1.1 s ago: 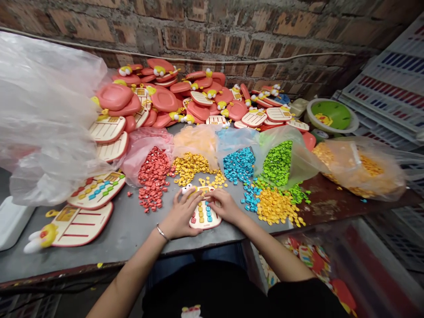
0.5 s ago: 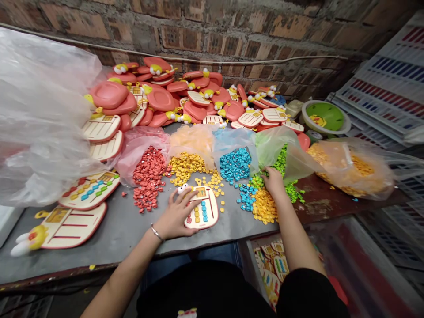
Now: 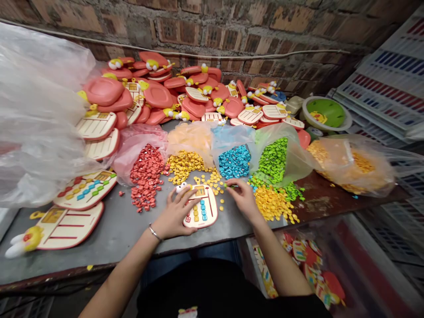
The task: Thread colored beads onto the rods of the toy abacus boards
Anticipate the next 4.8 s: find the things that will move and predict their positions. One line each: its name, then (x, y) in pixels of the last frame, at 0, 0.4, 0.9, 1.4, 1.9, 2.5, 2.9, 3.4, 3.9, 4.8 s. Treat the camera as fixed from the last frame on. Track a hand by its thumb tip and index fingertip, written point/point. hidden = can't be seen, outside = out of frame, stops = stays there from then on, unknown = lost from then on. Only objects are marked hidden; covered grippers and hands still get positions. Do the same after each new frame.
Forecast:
green bead: (225, 185) (214, 185) (202, 184) hidden hidden hidden hidden (203, 209) stops
right hand: (229, 186)/(228, 185) (208, 188)/(206, 190) (208, 186)/(208, 185) (207, 185)/(205, 183) (208, 192)/(205, 194) (207, 192)/(203, 192) (208, 193)/(209, 196) (209, 185)/(206, 185) (208, 194)/(207, 197) (215, 195)/(211, 195)

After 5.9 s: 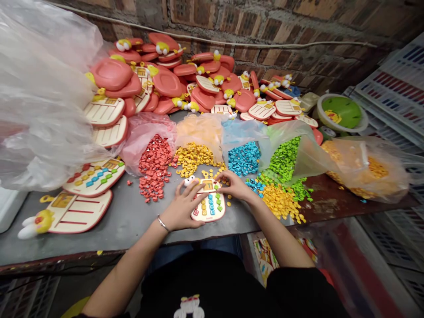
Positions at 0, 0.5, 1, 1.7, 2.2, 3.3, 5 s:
green bead: (217, 185) (218, 197) (218, 197) (218, 197) (218, 197) (218, 197) hidden
left hand: (203, 222)/(209, 193) (204, 222)/(210, 194) (204, 222)/(209, 194) (204, 221)/(209, 194) (204, 222)/(209, 193) (203, 221)/(210, 193) (196, 199)/(200, 192)
right hand: (216, 186)/(216, 181) (220, 176)/(217, 179) (238, 194)/(236, 197) (236, 197)/(232, 198) (215, 182)/(214, 186) (215, 183)/(216, 181) unknown

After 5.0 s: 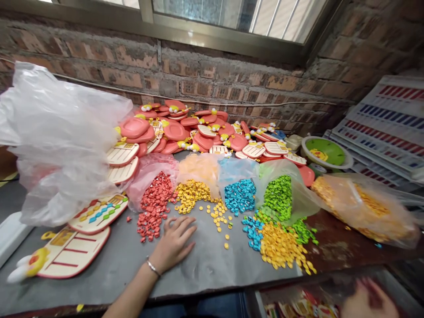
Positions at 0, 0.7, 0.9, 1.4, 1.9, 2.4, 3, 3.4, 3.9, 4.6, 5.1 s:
cream and red toy abacus board: (219, 151) (219, 151) (219, 164) (217, 245) (196, 249) (200, 251) (199, 241) stops
left hand: (192, 238)/(197, 230) (192, 232)/(195, 228) (190, 230)/(193, 224) (177, 234)/(180, 226) (186, 234)/(188, 232) (194, 276)/(199, 236) (188, 266)/(196, 232) (192, 264)/(192, 219) (193, 266)/(192, 218) stops

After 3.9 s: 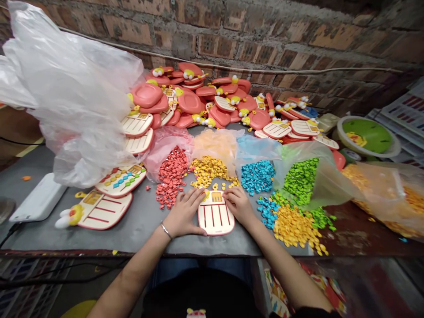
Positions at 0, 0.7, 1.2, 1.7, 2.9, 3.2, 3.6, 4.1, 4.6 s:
right hand: (225, 198)/(222, 202) (207, 213)/(205, 209) (195, 173)/(191, 175) (226, 196)/(222, 195) (206, 214)/(204, 209) (192, 170)/(189, 170) (210, 173)/(206, 174) (226, 199)/(226, 203) (203, 212)/(202, 208)

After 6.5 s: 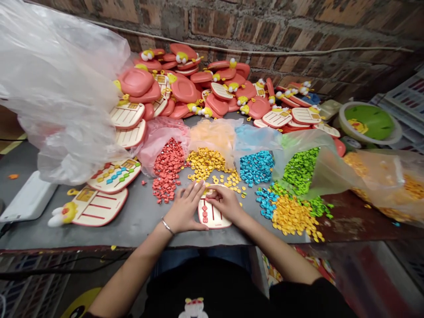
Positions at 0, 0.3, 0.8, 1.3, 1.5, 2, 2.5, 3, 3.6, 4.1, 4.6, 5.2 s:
yellow bead: hidden hidden hidden hidden (216, 194) (215, 202) (213, 210) (212, 220) stops
left hand: (209, 230)/(207, 186) (208, 231)/(207, 187) (209, 228)/(210, 193) (210, 230)/(210, 194) (209, 230)/(209, 194) (209, 232)/(209, 194) (209, 232)/(209, 193) (210, 230)/(216, 206) (209, 233)/(209, 192) (209, 232)/(210, 200) (209, 232)/(211, 201) (211, 234)/(210, 194)
right hand: (209, 200)/(207, 188) (209, 185)/(205, 184) (220, 175)/(215, 174) (224, 196)/(221, 197) (219, 199)/(215, 193) (209, 201)/(208, 199) (210, 175)/(208, 177) (223, 191)/(221, 193) (225, 200)/(218, 199) (214, 208)/(209, 205) (214, 176)/(210, 177) (222, 198)/(218, 200)

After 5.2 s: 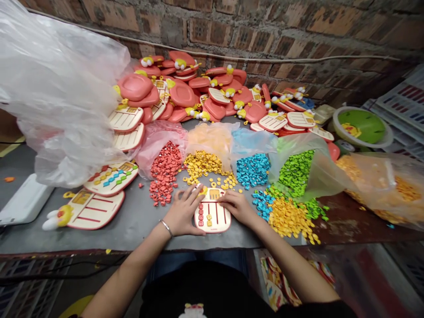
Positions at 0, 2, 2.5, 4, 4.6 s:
left hand: (207, 236)/(206, 196) (204, 250)/(205, 206) (199, 231)/(202, 190) (204, 227)/(206, 194) (207, 228)/(210, 194)
right hand: (218, 200)/(214, 202) (219, 200)/(215, 197) (218, 204)/(214, 199) (242, 182)/(240, 183) (220, 195)/(219, 199)

